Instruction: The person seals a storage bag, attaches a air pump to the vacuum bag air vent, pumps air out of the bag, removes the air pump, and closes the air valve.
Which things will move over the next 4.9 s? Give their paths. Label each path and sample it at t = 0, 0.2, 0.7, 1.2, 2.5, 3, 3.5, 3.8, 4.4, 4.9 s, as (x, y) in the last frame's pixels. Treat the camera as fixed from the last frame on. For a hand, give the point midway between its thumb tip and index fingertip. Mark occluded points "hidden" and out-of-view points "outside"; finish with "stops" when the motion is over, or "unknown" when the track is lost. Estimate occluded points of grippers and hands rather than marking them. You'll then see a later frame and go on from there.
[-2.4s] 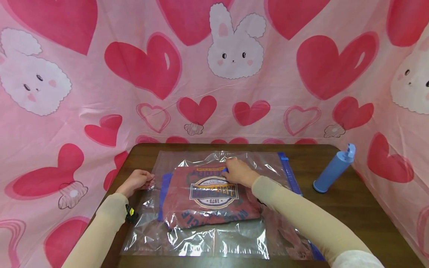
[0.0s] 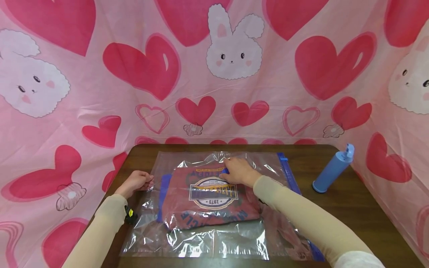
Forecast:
round blue valve cap: (227, 171) (227, 171) (226, 172) (227, 171) (256, 172) (276, 181) (297, 194) (313, 200) (331, 211) (332, 212)
right hand: (223, 174) (224, 176) (224, 173) (223, 174) (251, 174) (272, 183) (295, 195) (309, 201) (329, 212) (329, 213)

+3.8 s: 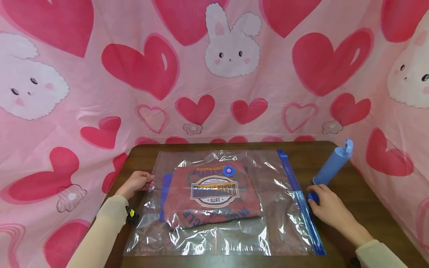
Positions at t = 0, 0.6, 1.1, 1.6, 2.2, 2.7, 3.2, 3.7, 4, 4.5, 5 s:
light blue hand air pump: (333, 165) (333, 165) (333, 165) (333, 165) (333, 165) (332, 166) (333, 167) (330, 161) (325, 156) (311, 150) (294, 147)
round blue valve cap: (314, 197) (331, 206) stops
right hand: (309, 198) (329, 208) (330, 208) (330, 202) (340, 173) (336, 165) (337, 166) (334, 160) (329, 155) (314, 150) (296, 146)

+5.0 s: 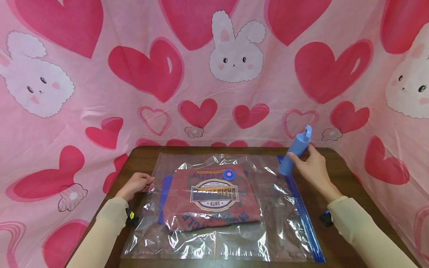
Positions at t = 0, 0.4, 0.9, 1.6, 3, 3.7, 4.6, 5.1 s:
light blue hand air pump: (295, 152) (281, 149) (261, 151) (247, 152) (231, 156) stops
left hand: (152, 184) (152, 184) (152, 184) (152, 184) (153, 166) (229, 161) (234, 159) (236, 158)
right hand: (297, 152) (282, 147) (261, 149) (246, 150) (230, 154) (229, 153) (235, 142) (229, 146)

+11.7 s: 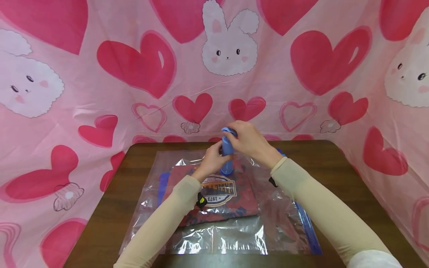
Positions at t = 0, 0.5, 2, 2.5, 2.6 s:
right hand: (225, 135) (229, 107) (228, 113) (228, 117) (229, 100)

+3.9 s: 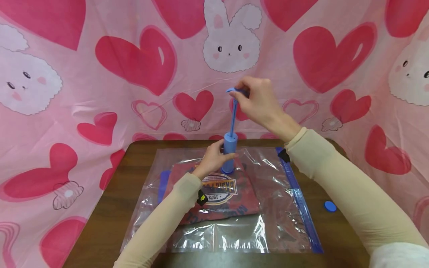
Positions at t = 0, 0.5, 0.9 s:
right hand: (232, 94) (229, 125) (229, 125)

